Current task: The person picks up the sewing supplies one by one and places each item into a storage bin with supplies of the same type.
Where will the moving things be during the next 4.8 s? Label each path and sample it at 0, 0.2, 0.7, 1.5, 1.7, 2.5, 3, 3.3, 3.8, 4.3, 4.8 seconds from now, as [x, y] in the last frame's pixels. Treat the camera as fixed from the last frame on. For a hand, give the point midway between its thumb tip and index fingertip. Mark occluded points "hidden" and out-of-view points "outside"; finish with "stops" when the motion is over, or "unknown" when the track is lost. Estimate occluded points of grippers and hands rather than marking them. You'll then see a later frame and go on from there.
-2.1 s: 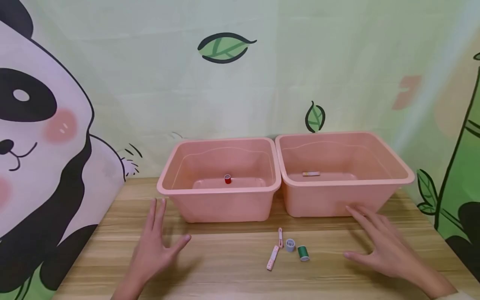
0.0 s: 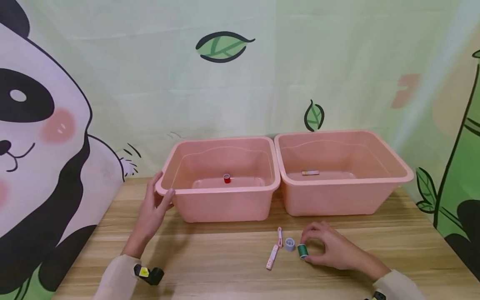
green thread spool: [303, 251] [303, 249] [306, 240] [300, 215] [297, 203] [271, 164] [253, 151] [242, 147] [233, 142] [230, 144] [232, 166]
right hand: [294, 246] [294, 244] [297, 234] [292, 211] [290, 200] [266, 166] [249, 153] [241, 150] [232, 146] stops

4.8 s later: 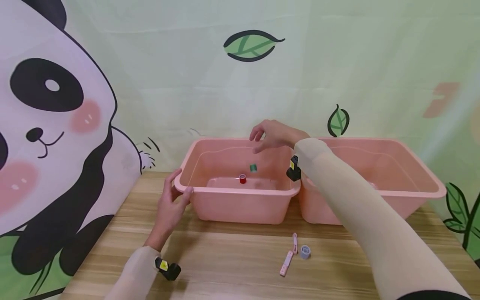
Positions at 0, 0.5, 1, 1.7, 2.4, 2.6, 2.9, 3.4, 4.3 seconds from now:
green thread spool: [253, 167] [265, 182] stops
right hand: [248, 147] [248, 145] [247, 144] [252, 145] [274, 156] [282, 161] [295, 169] [313, 191] [316, 216]

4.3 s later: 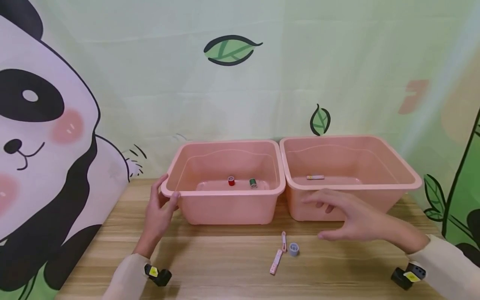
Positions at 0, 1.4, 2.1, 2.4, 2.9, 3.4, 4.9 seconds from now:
light blue thread spool: [293, 249] [293, 249] [294, 248] [294, 248] [294, 248] [293, 246] [295, 208]
right hand: [300, 213] [284, 239] [285, 244] [285, 244] [285, 244] [286, 241] [287, 204]

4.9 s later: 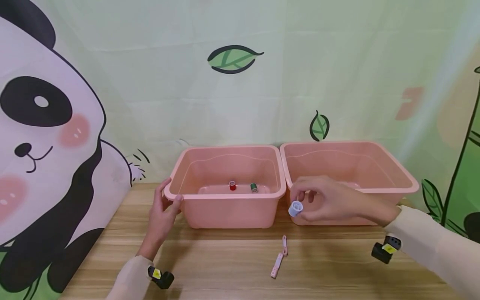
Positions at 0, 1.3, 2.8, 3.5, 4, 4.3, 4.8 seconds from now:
light blue thread spool: [295, 209] [275, 174] [235, 150] [235, 152] [239, 191] hidden hidden
right hand: [287, 207] [269, 175] [232, 153] stops

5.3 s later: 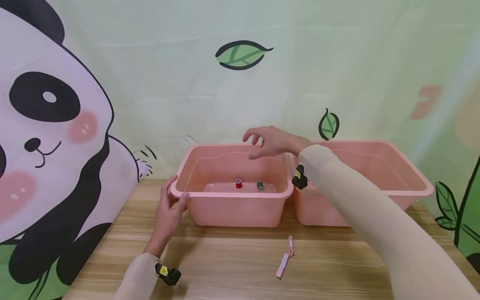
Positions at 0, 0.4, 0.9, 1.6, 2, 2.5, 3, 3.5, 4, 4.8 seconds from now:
right hand: [243, 151] [250, 153] [265, 158] [294, 178] [299, 190] [296, 211] [289, 227] [286, 234] [283, 238] [284, 241]

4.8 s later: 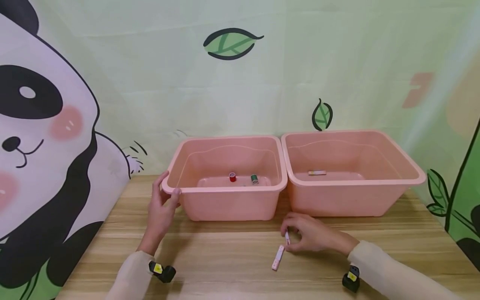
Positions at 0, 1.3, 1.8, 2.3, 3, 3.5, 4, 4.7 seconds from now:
small pink and white clippers: [287, 238] [289, 238] [292, 237] [292, 233] [296, 216] [304, 194] [314, 172] [324, 144]
right hand: [278, 235] [279, 234] [280, 231] [281, 227] [286, 211] [293, 190] [306, 174] [310, 146]

